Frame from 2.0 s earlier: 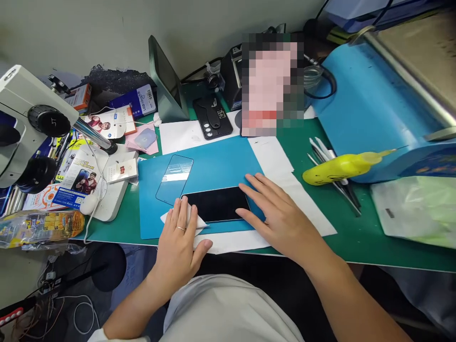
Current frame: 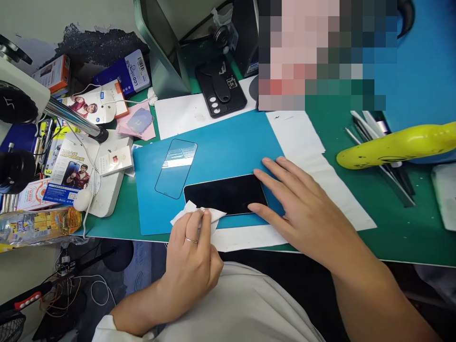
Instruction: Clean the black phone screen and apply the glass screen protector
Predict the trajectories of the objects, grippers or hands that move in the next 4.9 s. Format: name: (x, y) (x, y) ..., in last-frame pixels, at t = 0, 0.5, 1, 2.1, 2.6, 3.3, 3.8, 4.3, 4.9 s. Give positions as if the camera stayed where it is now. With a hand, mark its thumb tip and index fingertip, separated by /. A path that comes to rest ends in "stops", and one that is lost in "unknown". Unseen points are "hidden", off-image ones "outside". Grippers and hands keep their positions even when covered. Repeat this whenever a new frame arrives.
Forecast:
white cleaning wipe: (200, 215) (206, 214) (211, 214) (200, 215) (201, 211) (197, 210) (194, 208) (199, 204) (203, 206)
left hand: (206, 240)/(212, 210) (209, 241)/(215, 210) (217, 238)/(218, 207) (201, 233)/(200, 202) (195, 234)/(199, 204) (190, 224)/(195, 204) (185, 219)/(192, 200) (191, 218)/(195, 197) (197, 218)/(200, 195)

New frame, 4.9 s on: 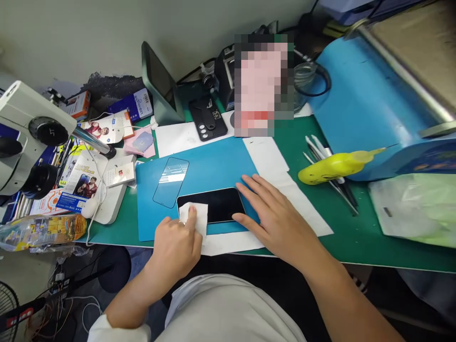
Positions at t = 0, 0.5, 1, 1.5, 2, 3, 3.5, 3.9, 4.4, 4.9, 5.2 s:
white cleaning wipe: (195, 215) (222, 194) (235, 198) (207, 207) (177, 212) (231, 201) (191, 213) (194, 212) (197, 211) (197, 213) (223, 213)
left hand: (190, 224)/(193, 205) (225, 207)/(220, 188) (239, 217)/(241, 199) (201, 219)/(206, 201) (181, 223)/(180, 208) (241, 220)/(231, 195) (192, 221)/(191, 205) (197, 216)/(194, 203) (198, 217)/(197, 203) (198, 222)/(199, 205) (228, 227)/(222, 206)
right hand: (232, 215)/(234, 182) (232, 214)/(242, 174) (245, 211)/(252, 172) (225, 230)/(242, 177) (229, 224)/(239, 180) (240, 227)/(260, 171) (233, 217)/(262, 170) (233, 218)/(251, 173) (231, 219)/(242, 177) (227, 226)/(241, 177) (235, 220)/(243, 178)

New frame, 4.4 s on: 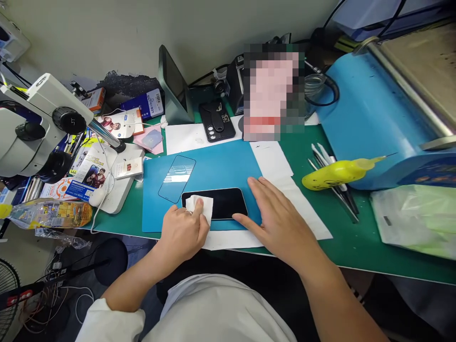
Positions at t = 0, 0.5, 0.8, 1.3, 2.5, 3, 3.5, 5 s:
white cleaning wipe: (200, 207) (200, 209) (225, 210) (224, 213) (191, 205) (187, 196) (193, 199) (201, 203)
left hand: (202, 212)/(201, 199) (201, 216)/(203, 202) (230, 224)/(225, 204) (225, 224)/(223, 205) (191, 231)/(192, 238) (190, 221)/(192, 221) (193, 223)/(194, 226) (202, 223)/(202, 227)
right hand: (233, 216)/(247, 176) (228, 223)/(246, 177) (238, 217)/(248, 177) (247, 209)/(249, 177) (163, 244)/(173, 203) (158, 235)/(169, 202) (160, 254)/(170, 199) (173, 262)/(182, 198)

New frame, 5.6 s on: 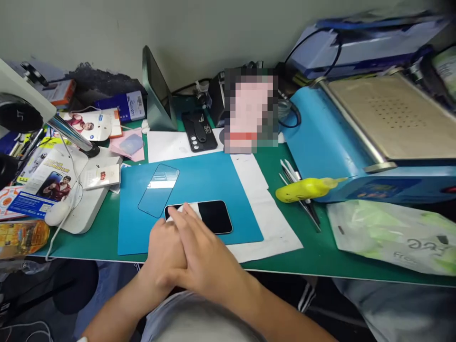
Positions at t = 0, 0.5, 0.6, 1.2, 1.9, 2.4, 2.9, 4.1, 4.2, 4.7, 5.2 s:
white cleaning wipe: (187, 212) (181, 225) (179, 224) (183, 219) (182, 229) (184, 243) (177, 229) (177, 228) (171, 223) (191, 231) (169, 221)
left hand: (188, 242)/(190, 246) (181, 234)/(186, 220) (181, 233)/(185, 217) (179, 233)/(185, 215) (175, 245)/(185, 223) (172, 241)/(178, 229) (174, 247)/(180, 233) (175, 259)/(177, 230) (170, 254)/(172, 227) (186, 262)/(191, 233) (164, 240)/(171, 221)
right hand: (155, 290)/(168, 216) (197, 239)/(188, 223) (195, 232)/(187, 221) (192, 225)/(186, 216) (193, 234)/(185, 224) (196, 247)/(191, 232) (188, 246)/(178, 234) (184, 239)/(175, 230) (180, 235)/(172, 226) (201, 246)/(188, 233) (173, 234)/(165, 219)

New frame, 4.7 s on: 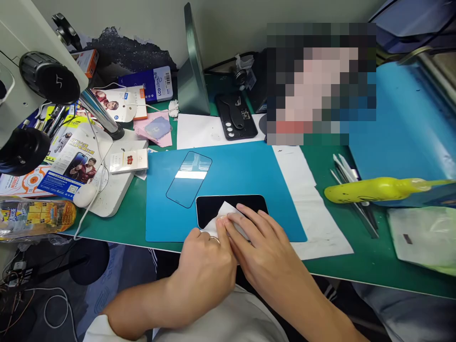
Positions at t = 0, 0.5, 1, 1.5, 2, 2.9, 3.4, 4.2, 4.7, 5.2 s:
white cleaning wipe: (223, 219) (197, 206) (224, 196) (258, 204) (223, 220) (228, 198) (256, 206) (200, 205) (249, 200) (241, 218)
left hand: (217, 249)/(221, 221) (195, 226)/(199, 207) (223, 218)/(221, 197) (256, 233)/(259, 207) (222, 252)/(225, 221) (224, 221)/(224, 199) (252, 234)/(254, 208) (190, 227)/(195, 206) (246, 217)/(245, 194) (232, 238)/(235, 214)
right hand: (236, 235)/(220, 221) (204, 221)/(194, 204) (240, 212)/(226, 194) (280, 227)/(264, 204) (237, 243)/(227, 222) (240, 217)/(227, 196) (278, 229)/(262, 204) (205, 229)/(197, 203) (262, 224)/(251, 195) (254, 243)/(244, 216)

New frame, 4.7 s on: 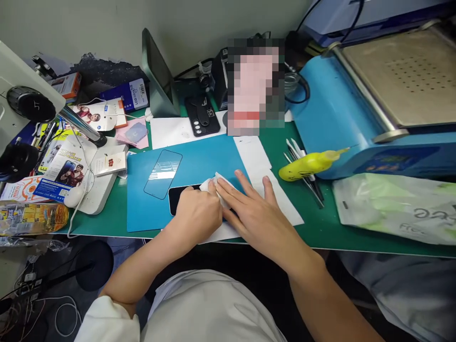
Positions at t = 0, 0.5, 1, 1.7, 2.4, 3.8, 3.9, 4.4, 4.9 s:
white cleaning wipe: (213, 189) (207, 205) (166, 209) (212, 161) (222, 157) hidden hidden (207, 172) (207, 172)
black-edged glass screen protector: (162, 174) (162, 174) (162, 174) (162, 174) (158, 171) (181, 172) (175, 173) (175, 171) (184, 176)
left hand: (210, 203)/(211, 184) (199, 222)/(203, 203) (156, 223)/(171, 216) (160, 190)/(150, 170) (157, 192)/(146, 163) (161, 192)/(171, 160) (160, 194)/(162, 159) (159, 196)/(154, 163) (162, 197)/(159, 167)
right hand: (220, 207)/(211, 183) (215, 224)/(205, 202) (189, 215)/(170, 205) (220, 161)/(199, 154) (215, 159)/(195, 151) (191, 174)/(179, 153) (192, 176)/(181, 157) (192, 176)/(182, 158) (196, 188)/(191, 139)

